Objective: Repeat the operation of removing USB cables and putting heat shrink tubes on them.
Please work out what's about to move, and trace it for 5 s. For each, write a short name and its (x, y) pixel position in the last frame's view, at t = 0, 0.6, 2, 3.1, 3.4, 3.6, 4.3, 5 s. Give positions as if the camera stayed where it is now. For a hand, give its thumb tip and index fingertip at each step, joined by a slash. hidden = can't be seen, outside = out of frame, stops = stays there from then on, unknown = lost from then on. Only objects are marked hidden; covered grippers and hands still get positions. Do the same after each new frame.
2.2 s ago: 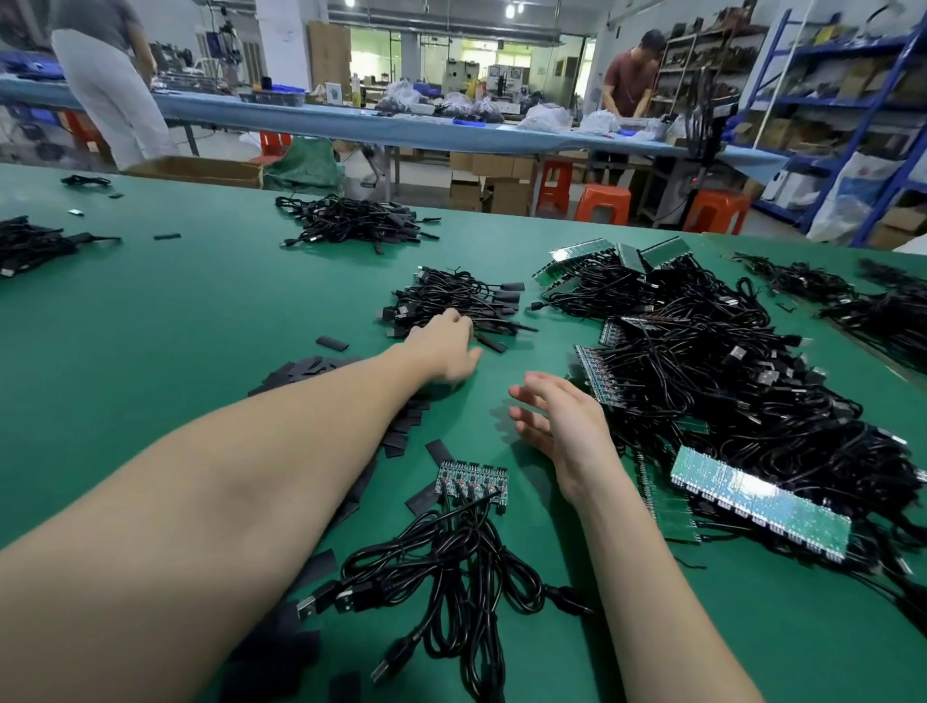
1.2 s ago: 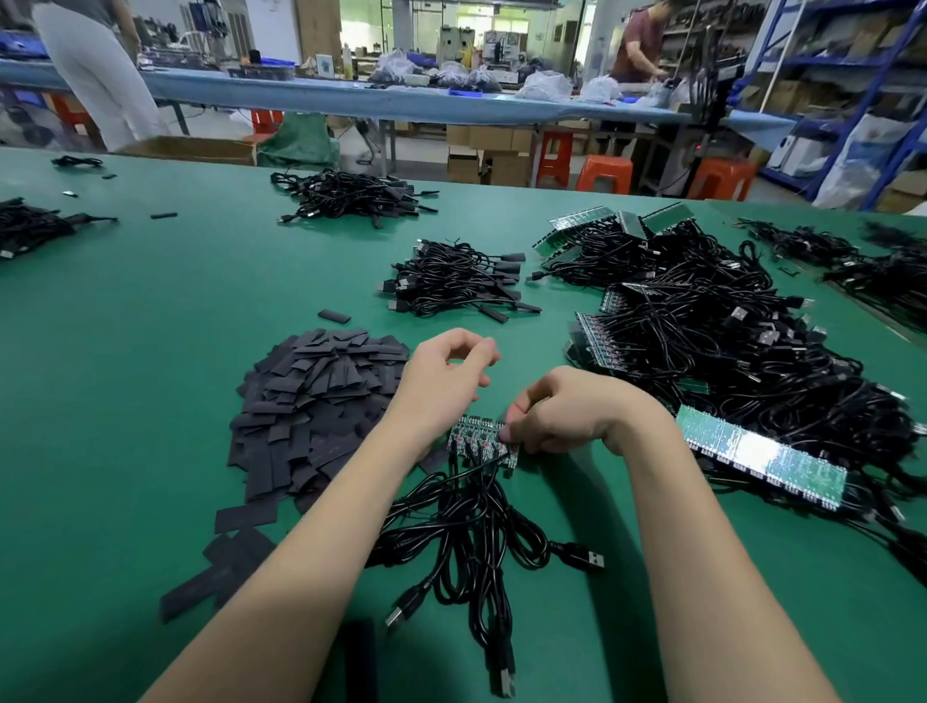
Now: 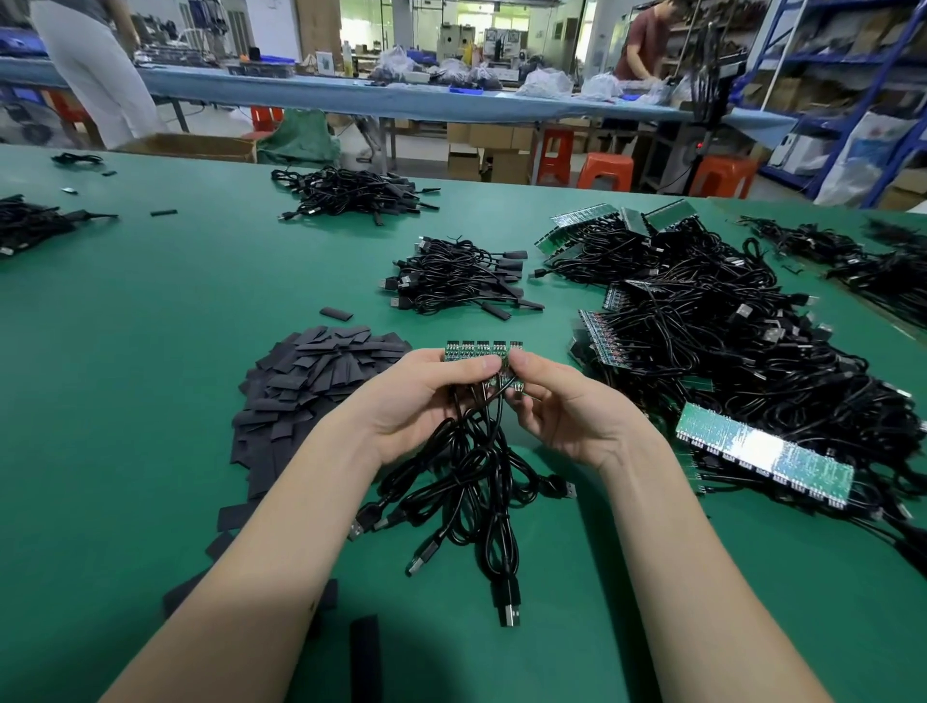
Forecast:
bunch of black USB cables on a circuit board strip: (472, 464) (474, 469) (497, 529) stops
flat black heat shrink tube: hidden hidden (449, 416) (547, 336) (553, 338) (551, 340) (540, 384) (541, 342)
left hand: (501, 368)/(518, 367) (507, 367)/(528, 361) (452, 340)/(442, 330) (499, 360)/(494, 359) (501, 365)/(499, 364) (498, 369)/(498, 367) (491, 406)/(496, 398) (496, 365)/(489, 353)
right hand: (504, 361)/(500, 363) (511, 357)/(504, 359) (448, 454)/(449, 443) (527, 349)/(526, 330) (536, 348)/(533, 328) (533, 354)/(529, 334) (528, 410)/(511, 382) (522, 351)/(514, 345)

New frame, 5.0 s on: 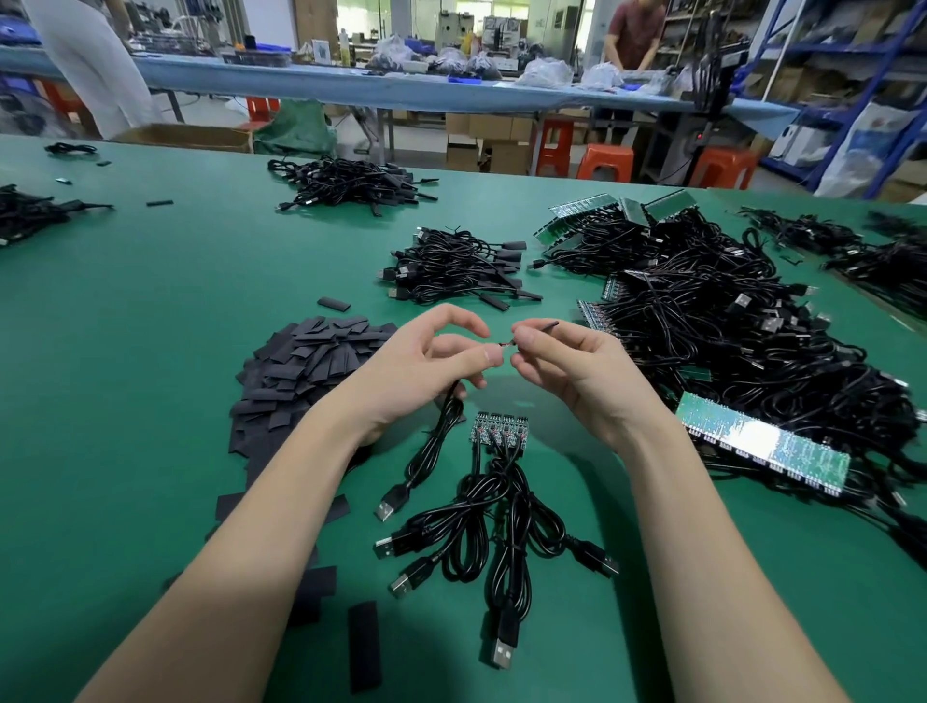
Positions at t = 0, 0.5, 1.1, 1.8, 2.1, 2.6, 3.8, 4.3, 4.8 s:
black USB cable with small circuit board: (439, 432) (428, 419) (428, 418) (427, 419) (427, 420) (433, 419) (438, 413) stops
flat black heat shrink tube: (539, 332) (533, 332) (530, 334) (532, 337) (527, 337) (521, 332) (502, 318) (513, 323) (512, 323)
right hand: (520, 339)/(512, 334) (527, 330)/(509, 332) (515, 342)/(504, 335) (518, 344)/(510, 336) (515, 347)/(502, 340) (507, 344)/(496, 333) (499, 316)/(504, 286) (514, 324)/(502, 313) (507, 329)/(503, 305)

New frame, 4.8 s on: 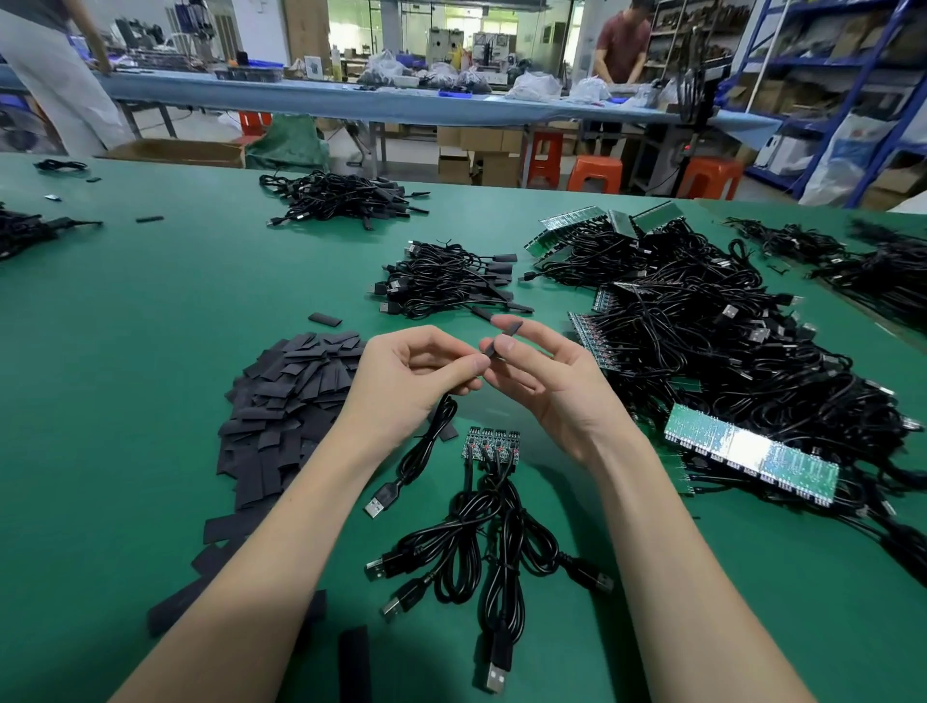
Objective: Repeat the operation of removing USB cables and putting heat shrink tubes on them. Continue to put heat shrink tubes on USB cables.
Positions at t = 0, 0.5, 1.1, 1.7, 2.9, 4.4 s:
bunch of black USB cables on a circuit board strip: (487, 532) (487, 532) (487, 532) (487, 532) (487, 532) (472, 473)
black USB cable with small circuit board: (432, 432) (433, 431) (445, 428) (505, 385) (453, 310) hidden
flat black heat shrink tube: (503, 338) (499, 337) (501, 336) (573, 323) (515, 309) (515, 309)
left hand: (487, 365)/(481, 359) (482, 361)/(478, 358) (484, 363)/(476, 355) (496, 408)/(497, 388) (503, 344)/(505, 350) (497, 361)/(509, 369)
right hand: (497, 344)/(493, 320) (502, 330)/(500, 303) (505, 322)/(511, 295) (574, 313)/(578, 304) (513, 354)/(504, 370) (496, 370)/(491, 366)

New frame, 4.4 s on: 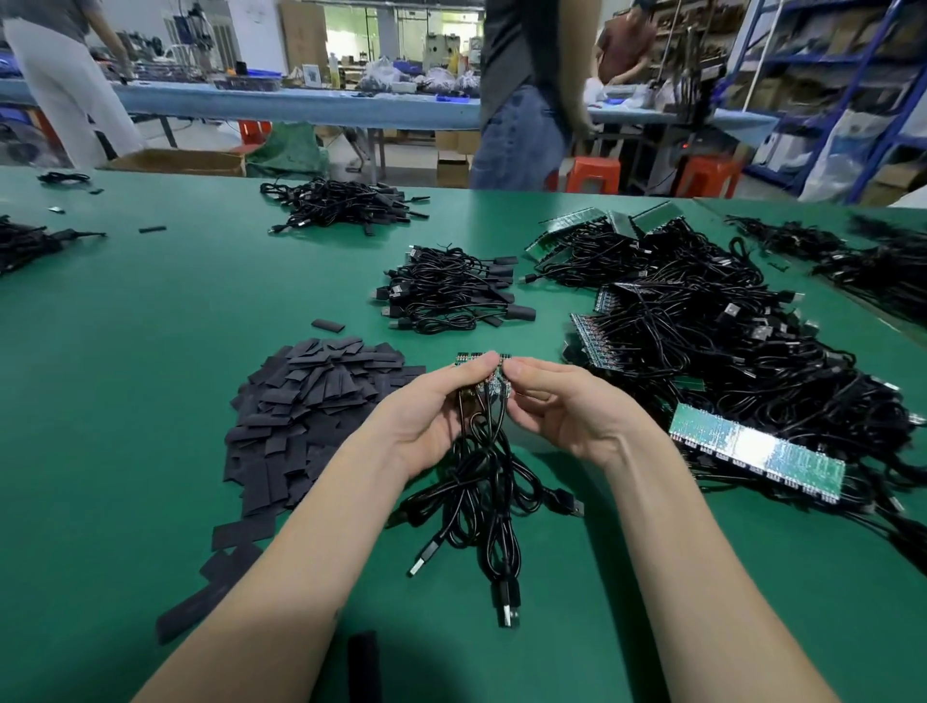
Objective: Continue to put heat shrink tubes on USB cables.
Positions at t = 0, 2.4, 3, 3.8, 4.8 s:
black USB cable with small circuit board: hidden (478, 449) (461, 452) (451, 457) (413, 449)
flat black heat shrink tube: hidden hidden (535, 326) (536, 346) (516, 360)
left hand: (500, 364)/(513, 372) (487, 384)/(489, 362) (487, 370)/(492, 365) (501, 388)/(513, 381) (474, 383)/(470, 369)
right hand: (500, 372)/(495, 369) (440, 310)/(458, 314) (525, 326)/(525, 317) (531, 344)/(522, 343) (509, 375)/(507, 353)

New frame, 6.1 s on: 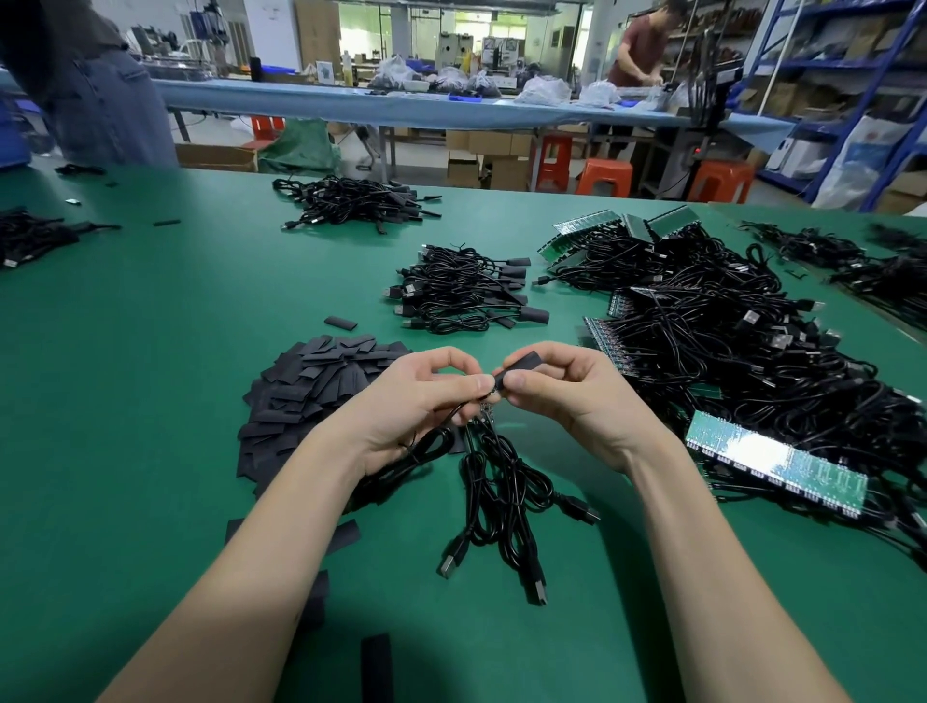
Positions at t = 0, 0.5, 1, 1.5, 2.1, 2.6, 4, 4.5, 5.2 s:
black USB cable with small circuit board: (422, 451) (425, 451) (426, 451) (432, 457) (439, 451) (453, 433) (502, 386) (470, 290) (473, 279)
flat black heat shrink tube: (519, 368) (539, 359) (550, 363) (544, 363) (536, 369) (518, 342) (572, 334) (524, 259) (526, 259)
left hand: (495, 384)/(484, 378) (503, 380)/(506, 370) (497, 386)/(509, 376) (511, 391)/(514, 387) (514, 393)/(502, 393) (504, 373)/(495, 367) (507, 403)/(512, 382) (463, 304)/(471, 277) (504, 326)/(494, 330)
right hand: (510, 383)/(504, 367) (530, 364)/(526, 358) (540, 366)/(534, 361) (531, 369)/(529, 365) (519, 378)/(516, 374) (507, 343)/(518, 310) (569, 323)/(579, 311) (558, 333)/(547, 333) (530, 355)/(515, 361)

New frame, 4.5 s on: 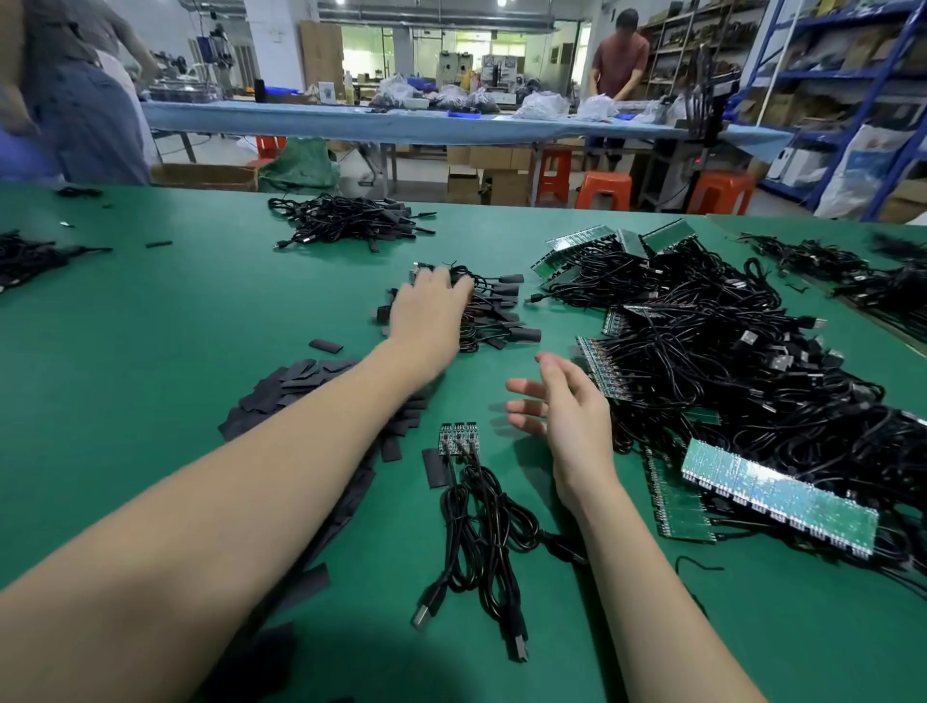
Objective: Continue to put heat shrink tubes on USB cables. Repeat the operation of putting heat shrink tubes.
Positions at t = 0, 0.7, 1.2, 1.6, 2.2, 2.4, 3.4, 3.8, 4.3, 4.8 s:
bunch of black USB cables on a circuit board strip: (482, 530) (482, 530) (480, 532) (484, 506) (488, 482) (486, 488) (499, 507) stops
black USB cable with small circuit board: hidden hidden hidden hidden (500, 510) (501, 515) (509, 508) (482, 494) (474, 523) (493, 521)
flat black heat shrink tube: (435, 467) (435, 467) (435, 467) (435, 467) (435, 467) (435, 467) (435, 467) (435, 467) (430, 465) (531, 374)
left hand: (450, 326)/(458, 298) (491, 348)/(482, 352) (463, 376)/(457, 395) (472, 373)/(461, 373) (489, 370)/(505, 367) (491, 370)/(506, 370) (498, 380)/(501, 375) (465, 376)/(468, 367) (480, 404)/(460, 382) (499, 401)/(487, 387)
right hand: (545, 357)/(535, 356) (516, 380)/(501, 387) (468, 429)/(477, 420) (473, 405)/(478, 394) (490, 366)/(481, 371) (493, 366)/(478, 371) (504, 354)/(509, 352) (486, 368)/(483, 368) (425, 476)/(436, 437) (524, 359)/(520, 359)

